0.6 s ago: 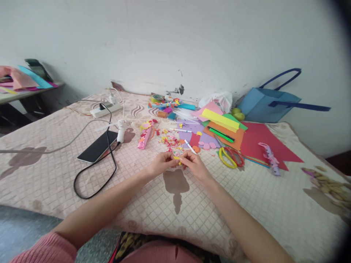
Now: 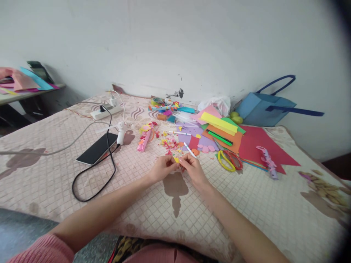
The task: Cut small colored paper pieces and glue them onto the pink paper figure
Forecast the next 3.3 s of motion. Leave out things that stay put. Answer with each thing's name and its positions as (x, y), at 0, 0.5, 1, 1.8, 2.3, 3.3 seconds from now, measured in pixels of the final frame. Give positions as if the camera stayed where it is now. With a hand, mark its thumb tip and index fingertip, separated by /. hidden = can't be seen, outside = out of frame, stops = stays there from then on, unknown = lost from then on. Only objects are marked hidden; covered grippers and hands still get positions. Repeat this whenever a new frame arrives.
small yellow paper piece: (177, 160) (179, 164) (176, 160) (177, 156) (181, 149) (184, 155)
yellow and red scissors: (227, 159) (227, 159) (227, 159) (225, 156) (224, 144) (198, 155)
left hand: (181, 165)/(176, 168) (179, 161)/(176, 165) (177, 156)/(173, 161) (179, 154)/(175, 158) (182, 148)/(178, 152) (184, 155)/(183, 159)
right hand: (179, 160)/(181, 165) (179, 159)/(181, 164) (176, 163)/(180, 167) (223, 157)/(232, 156) (215, 147)/(216, 150) (185, 158)/(192, 157)

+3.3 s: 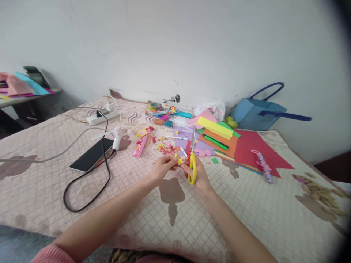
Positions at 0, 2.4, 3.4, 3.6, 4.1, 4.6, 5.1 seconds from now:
small yellow paper piece: (180, 161) (166, 145) stops
yellow and red scissors: (192, 161) (176, 173) stops
left hand: (180, 160)/(178, 165) (165, 143)/(164, 147) stops
right hand: (181, 164)/(188, 163) (173, 173)/(173, 178) unknown

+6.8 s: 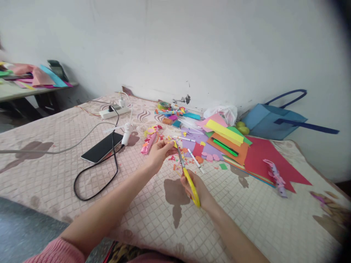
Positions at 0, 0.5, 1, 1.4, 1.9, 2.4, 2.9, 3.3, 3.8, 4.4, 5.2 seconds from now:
small yellow paper piece: (175, 145) (176, 145) (177, 147) (180, 154) (189, 171) (188, 172) (188, 172) (190, 173) (189, 171) (190, 167) (190, 165)
yellow and red scissors: (185, 172) (186, 172) (189, 170) (215, 168) (221, 168) stops
left hand: (176, 142)/(172, 146) (176, 143)/(173, 147) (177, 145)/(174, 149) (181, 154)/(177, 156) (191, 169)/(185, 172) (189, 168)/(185, 172) (192, 167)/(186, 170) (190, 172)/(187, 170) (187, 171)/(187, 169) (190, 169)/(187, 167) (192, 169)/(187, 167)
right hand: (178, 177)/(183, 182) (180, 176)/(183, 183) (183, 172)/(187, 177) (212, 165)/(218, 163) (195, 167)/(191, 165) (191, 170)/(190, 172) (190, 170)/(192, 175) (192, 167)/(192, 172) (193, 169)/(192, 168) stops

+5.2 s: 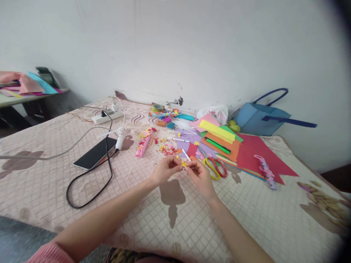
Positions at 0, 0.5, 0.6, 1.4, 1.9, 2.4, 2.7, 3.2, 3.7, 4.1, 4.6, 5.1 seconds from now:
right hand: (186, 168)/(187, 167) (186, 168)/(187, 169) (186, 168)/(187, 169) (185, 168)/(187, 170) (184, 168)/(187, 168) (185, 169)/(187, 168) (185, 168)/(187, 167) (186, 166)/(184, 171) (183, 169)/(183, 174) (184, 168)/(182, 171) (183, 171)/(185, 174) (186, 167)/(187, 171)

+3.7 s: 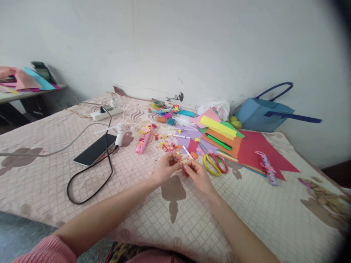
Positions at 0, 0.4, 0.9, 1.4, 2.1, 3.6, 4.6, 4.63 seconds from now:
left hand: (185, 164)/(180, 160) (183, 164)/(179, 159) (185, 171)/(183, 163) (187, 168)/(183, 170) (185, 163)/(183, 167) stops

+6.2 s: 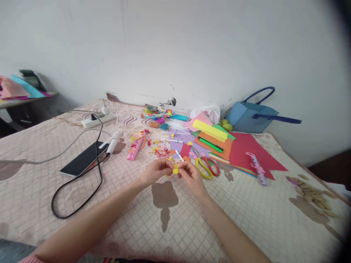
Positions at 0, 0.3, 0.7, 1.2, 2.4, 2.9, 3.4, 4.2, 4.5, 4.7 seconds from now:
white hot glue gun: (114, 142) (114, 142) (114, 142) (114, 142) (123, 124) (123, 123) (125, 125) stops
left hand: (175, 171)/(173, 169) (175, 172)/(173, 168) (176, 171)/(173, 170) (162, 164)/(160, 159) (127, 133)/(125, 131) (128, 130)/(126, 129) (114, 131)/(112, 129) unknown

